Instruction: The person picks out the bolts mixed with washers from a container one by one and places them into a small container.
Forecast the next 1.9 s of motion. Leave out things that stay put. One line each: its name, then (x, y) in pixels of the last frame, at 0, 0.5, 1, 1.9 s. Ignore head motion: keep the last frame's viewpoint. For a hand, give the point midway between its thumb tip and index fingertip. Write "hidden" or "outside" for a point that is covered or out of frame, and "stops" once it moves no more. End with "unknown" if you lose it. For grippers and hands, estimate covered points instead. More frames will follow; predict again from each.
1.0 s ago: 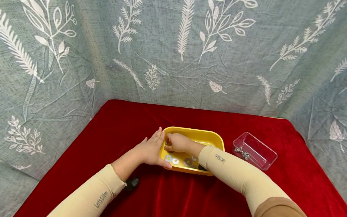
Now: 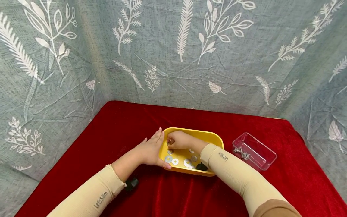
small metal bolt: (169, 146) (171, 144) (192, 129) (244, 136)
right hand: (162, 145) (165, 141) (184, 129) (237, 133)

